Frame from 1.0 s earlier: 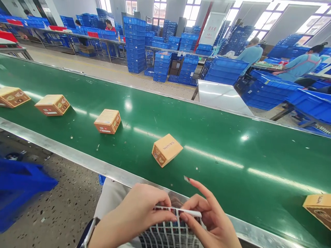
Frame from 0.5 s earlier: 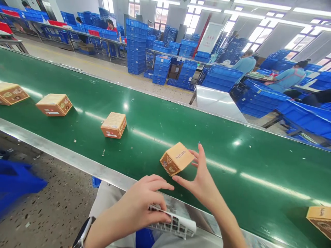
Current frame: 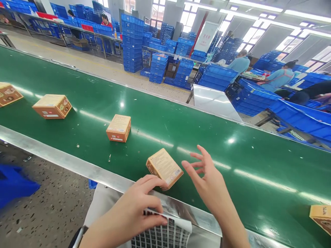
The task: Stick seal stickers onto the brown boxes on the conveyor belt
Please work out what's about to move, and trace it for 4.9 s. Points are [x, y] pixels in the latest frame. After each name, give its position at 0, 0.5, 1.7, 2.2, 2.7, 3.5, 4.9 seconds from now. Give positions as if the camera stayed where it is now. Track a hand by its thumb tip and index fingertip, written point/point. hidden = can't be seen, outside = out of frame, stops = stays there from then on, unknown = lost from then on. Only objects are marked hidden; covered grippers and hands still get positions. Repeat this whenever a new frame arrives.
sheet of seal stickers: [163, 233] [165, 224] [170, 235] [163, 232] [166, 218] [175, 218] [160, 217]
brown box: [164, 169] [179, 169] [244, 195] stops
brown box: [119, 128] [119, 128] [119, 128] [119, 128] [119, 128] [185, 150] [261, 186]
left hand: [165, 225]/[157, 221] [177, 209]/[170, 208] [178, 210]/[174, 210] [171, 203]/[167, 209] [169, 197]/[166, 201] [184, 186]/[183, 190] [161, 191]/[160, 200]
right hand: [185, 160]/[195, 147] [188, 156]/[183, 156] [192, 210]/[185, 192] [188, 202]/[179, 198] [193, 160]/[192, 162] [194, 143]/[193, 146] [179, 187]/[172, 193]

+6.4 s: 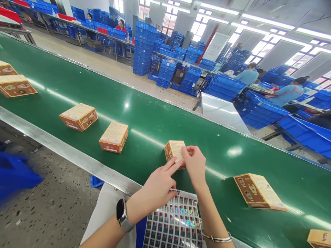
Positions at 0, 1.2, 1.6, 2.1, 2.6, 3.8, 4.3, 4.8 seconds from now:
sheet of seal stickers: [173, 222] [158, 223] [152, 225] [156, 220] [162, 223] [150, 222] [149, 221] [156, 217]
brown box: [176, 153] [260, 201] stops
brown box: [114, 137] [114, 137] [114, 137] [159, 158] [166, 162] [209, 186] stops
brown box: [79, 117] [79, 117] [79, 117] [79, 117] [79, 117] [79, 117] [156, 153] [163, 157]
left hand: [174, 193]/[174, 197] [158, 194]/[156, 206] [150, 204]/[150, 210] [154, 196]/[154, 203] [163, 203]/[162, 209] [148, 195]/[147, 206] [151, 196]/[151, 202] [157, 195]/[159, 200]
right hand: [183, 146]/[187, 148] [176, 196]/[167, 200] [166, 150]/[166, 146] [164, 147]/[164, 152] [177, 149]/[183, 148] [167, 195]/[159, 201] [166, 143]/[166, 143] [171, 147]/[170, 150]

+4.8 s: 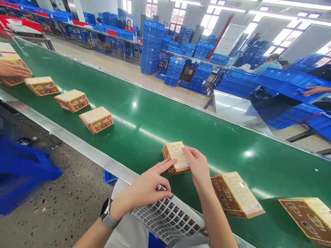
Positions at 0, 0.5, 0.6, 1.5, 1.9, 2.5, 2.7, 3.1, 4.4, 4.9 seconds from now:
sheet of seal stickers: [168, 217] [175, 223] [177, 216] [167, 225] [172, 224] [137, 200] [143, 202] [148, 210] [175, 218] [171, 220]
brown box: [176, 157] [187, 164] [248, 195] stops
brown box: [97, 120] [97, 120] [97, 120] [97, 120] [97, 120] [97, 120] [97, 120] [147, 148] [178, 165] [231, 190]
left hand: [168, 195]/[170, 200] [177, 199]/[177, 203] [175, 193]/[174, 199] [171, 196]/[164, 204] [163, 196]/[160, 203] [131, 168]/[131, 176] [139, 173]/[140, 179] [145, 191]/[148, 197] [165, 199]/[166, 205] [170, 193]/[163, 204]
right hand: [183, 146]/[181, 150] [200, 152]/[201, 153] [195, 170]/[191, 170] [183, 204]/[176, 203] [206, 194]/[206, 181] [172, 148]/[169, 143] [159, 136]/[158, 137] [158, 140]/[157, 142] [187, 159]/[187, 159] [186, 193]/[180, 187]

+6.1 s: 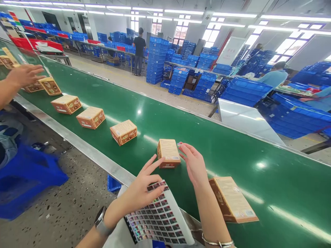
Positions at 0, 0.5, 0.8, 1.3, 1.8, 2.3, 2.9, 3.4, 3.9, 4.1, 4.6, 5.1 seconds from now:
sheet of seal stickers: [156, 218] [160, 224] [162, 226] [168, 230] [185, 225] [182, 231] [170, 233] [161, 226] [164, 230] [166, 233] [175, 234] [185, 236]
brown box: [169, 153] [177, 158] [182, 160] [190, 165] [275, 211] stops
brown box: [124, 132] [124, 132] [124, 132] [124, 132] [124, 132] [124, 132] [124, 132] [179, 160] [189, 165] [194, 167] [203, 172] [285, 216]
left hand: [162, 187]/[160, 194] [175, 190]/[171, 199] [180, 194]/[174, 202] [190, 201]/[185, 209] [185, 190]/[181, 202] [183, 201]/[179, 210] [172, 206]/[171, 214] [173, 195]/[173, 203] [182, 204]/[182, 214] [185, 208]/[188, 218] [194, 215]/[193, 226] [187, 201]/[181, 210]
right hand: [181, 144]/[179, 146] [184, 149]/[183, 151] [188, 151]/[188, 153] [197, 155]/[201, 157] [199, 184]/[196, 180] [187, 196]/[182, 193] [194, 157]/[192, 151] [187, 151]/[184, 153] [195, 156]/[194, 158] [198, 158]/[198, 163] [208, 160]/[214, 164] [197, 198]/[191, 192]

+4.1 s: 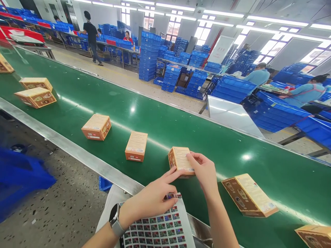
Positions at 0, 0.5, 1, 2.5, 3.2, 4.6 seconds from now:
sheet of seal stickers: [157, 226] [165, 226] [174, 227] [176, 228] [174, 219] outside
brown box: [182, 161] [191, 166] [257, 199] stops
brown box: [136, 147] [136, 147] [136, 147] [185, 170] [273, 213] [273, 213]
left hand: [175, 201]/[177, 210] [183, 207]/[182, 217] [176, 194]/[170, 203] [176, 204]/[171, 208] [162, 188]/[153, 193] [181, 226]/[174, 232]
right hand: [187, 153]/[187, 157] [196, 155]/[202, 158] [185, 191]/[180, 185] [192, 162]/[195, 166] [197, 217]/[196, 201] [193, 238]/[189, 227]

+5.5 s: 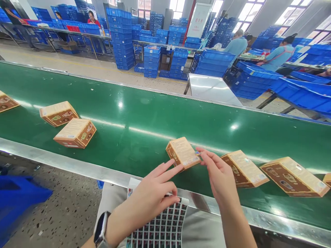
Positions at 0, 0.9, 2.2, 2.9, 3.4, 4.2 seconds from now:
sheet of seal stickers: [158, 220] [174, 209] [165, 226] [151, 224] [145, 218] [160, 215]
brown box: [183, 154] [198, 158] [252, 177] stops
brown box: [76, 133] [76, 133] [76, 133] [76, 133] [151, 149] [163, 153]
left hand: [177, 198]/[173, 200] [196, 195]/[191, 194] [166, 197]/[164, 206] [156, 206]/[156, 209] [149, 195]/[149, 200] [168, 206]/[166, 206]
right hand: [202, 154]/[197, 155] [206, 149]/[203, 150] [183, 193]/[176, 185] [178, 165]/[175, 164] [162, 137]/[160, 139] [171, 143]/[173, 147]

